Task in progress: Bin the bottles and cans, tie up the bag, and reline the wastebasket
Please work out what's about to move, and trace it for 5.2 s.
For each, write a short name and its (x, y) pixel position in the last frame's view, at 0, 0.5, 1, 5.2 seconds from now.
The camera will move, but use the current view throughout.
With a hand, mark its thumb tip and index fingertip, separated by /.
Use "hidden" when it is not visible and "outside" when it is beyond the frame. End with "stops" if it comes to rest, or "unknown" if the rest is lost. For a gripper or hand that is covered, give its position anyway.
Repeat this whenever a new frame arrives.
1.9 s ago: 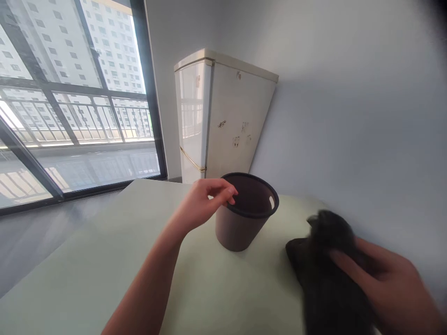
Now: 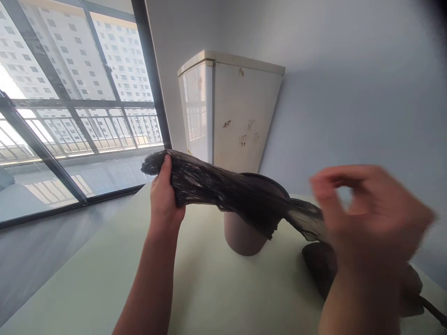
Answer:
black bin liner: (230, 191) (253, 194) (273, 193) (263, 172)
left hand: (171, 155)/(180, 159) (179, 158)/(181, 167) (257, 215)/(266, 198) (252, 206)/(255, 212)

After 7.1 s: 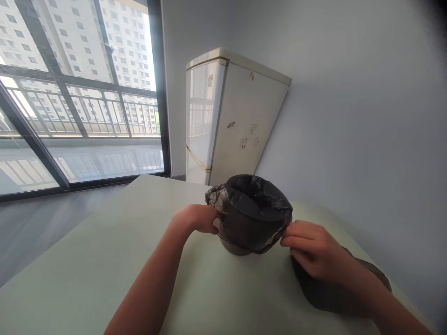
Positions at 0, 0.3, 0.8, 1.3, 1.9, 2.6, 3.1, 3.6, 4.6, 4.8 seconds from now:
black bin liner: (251, 212) (248, 214) (248, 220) (253, 214) (251, 207) (315, 198) (332, 205) stops
mauve plastic wastebasket: (242, 238) (242, 238) (242, 238) (242, 238) (246, 233) (303, 219) (312, 225) stops
black bag of bottles and cans: (335, 288) (335, 288) (335, 288) (335, 288) (335, 288) (335, 288) (335, 288) (327, 277) (227, 217) (227, 217)
right hand: (292, 239)/(280, 248) (259, 200)/(254, 205) unknown

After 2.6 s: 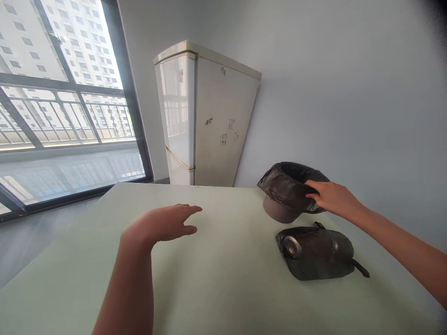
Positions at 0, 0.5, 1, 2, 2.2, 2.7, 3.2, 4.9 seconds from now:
black bin liner: (292, 184) (306, 189) stops
mauve plastic wastebasket: (284, 206) (291, 210) stops
black bag of bottles and cans: (316, 252) (316, 252) (307, 255) (212, 216) (213, 216) (215, 222) (219, 221) (212, 231)
left hand: (194, 229)/(198, 210) (195, 231)/(200, 212) (241, 284)/(253, 292) (218, 239)/(221, 234) (214, 237)/(219, 239) (206, 231)/(210, 233) (219, 241)/(222, 237) (169, 209)/(172, 208)
right hand: (309, 191)/(305, 190) (358, 202)/(357, 202) (320, 253)/(321, 255) (224, 241)/(226, 232) (227, 240)/(226, 233) (229, 239)/(228, 238) (241, 227)/(240, 224) (247, 233)/(238, 227)

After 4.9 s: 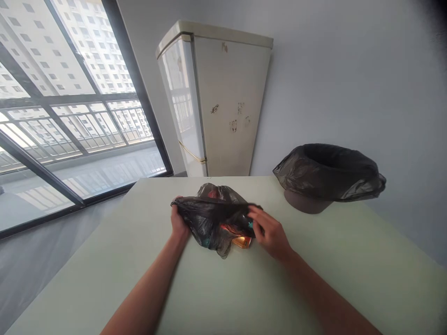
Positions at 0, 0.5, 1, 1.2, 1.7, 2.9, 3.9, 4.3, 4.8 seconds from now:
black bag of bottles and cans: (218, 220) (223, 215) (231, 215) (232, 216) (232, 225) (232, 220) (231, 217) (231, 222) (232, 233)
clear bottle with teal cap: hidden (241, 218) (241, 218) (241, 218) (241, 218) (243, 218) (253, 208) (258, 213) (248, 214)
left hand: (181, 199)/(184, 199) (183, 201)/(183, 195) (217, 217)/(221, 210) (213, 217)/(215, 217) (213, 233)/(220, 229) (222, 248)/(220, 255) (220, 239)/(225, 244) (222, 230)/(227, 220) (227, 232)/(220, 208)
right hand: (257, 222)/(248, 216) (256, 222)/(246, 213) (245, 224)/(243, 219) (247, 223)/(247, 230) (253, 254)/(267, 261) (253, 227)/(253, 222) (273, 205)/(273, 202) (296, 200)/(290, 202) (289, 203)/(280, 203)

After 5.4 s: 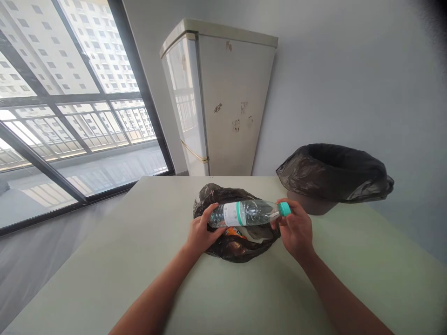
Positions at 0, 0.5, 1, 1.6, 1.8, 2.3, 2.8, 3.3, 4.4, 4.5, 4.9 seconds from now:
black bag of bottles and cans: (234, 234) (234, 234) (234, 221) (233, 220) (233, 220) (236, 222) (240, 223) (241, 223) (240, 228) stops
clear bottle with teal cap: (246, 213) (237, 209) (169, 181) (155, 192) stops
orange soda can: (234, 233) (234, 233) (234, 233) (234, 233) (234, 233) (226, 236) (236, 232) (245, 229) (212, 204) (200, 198) (190, 199)
left hand: (223, 224)/(216, 205) (217, 219)/(206, 202) (182, 196)/(171, 194) (168, 202)/(155, 204) (169, 201)/(154, 203) (191, 200)/(190, 195) (212, 211)/(215, 201) (233, 241)/(240, 238) (216, 217)/(206, 200) (205, 207)/(194, 196) (199, 205)/(187, 196)
right hand: (288, 214)/(279, 203) (257, 226)/(253, 221) (248, 237)/(243, 240) (252, 230)/(242, 234) (249, 236)/(236, 236) (252, 244)/(226, 244) (249, 243)/(240, 220) (250, 234)/(242, 217) (264, 219)/(261, 201) (259, 216)/(256, 209) (246, 226)/(244, 229)

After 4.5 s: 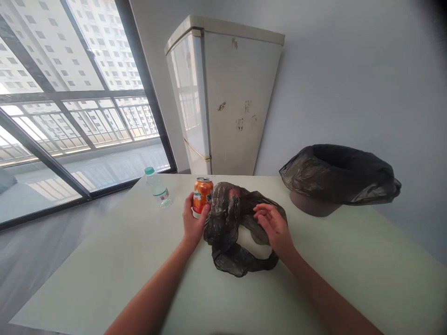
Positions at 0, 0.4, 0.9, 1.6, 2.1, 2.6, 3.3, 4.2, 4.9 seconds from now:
black bag of bottles and cans: (242, 227) (242, 227) (242, 227) (250, 230) (252, 241) (251, 241) (253, 248) (255, 254) (252, 249)
orange soda can: (203, 196) (192, 196) stops
clear bottle with teal cap: hidden hidden hidden hidden hidden hidden (267, 211) (238, 211) (123, 232)
left hand: (207, 205)/(197, 194) (200, 203)/(189, 194) (198, 200)/(181, 190) (214, 210)/(214, 213) (211, 208)/(211, 214) (211, 207)/(211, 214) (221, 216)/(218, 217) (220, 215)/(220, 198) (147, 229)/(127, 231)
right hand: (261, 215)/(258, 209) (248, 225)/(246, 228) (249, 233)/(243, 233) (242, 237)/(240, 236) (239, 250)/(233, 244) (240, 247)/(238, 244) (309, 204)/(302, 220) (271, 222)/(262, 211) (248, 227)/(251, 234)

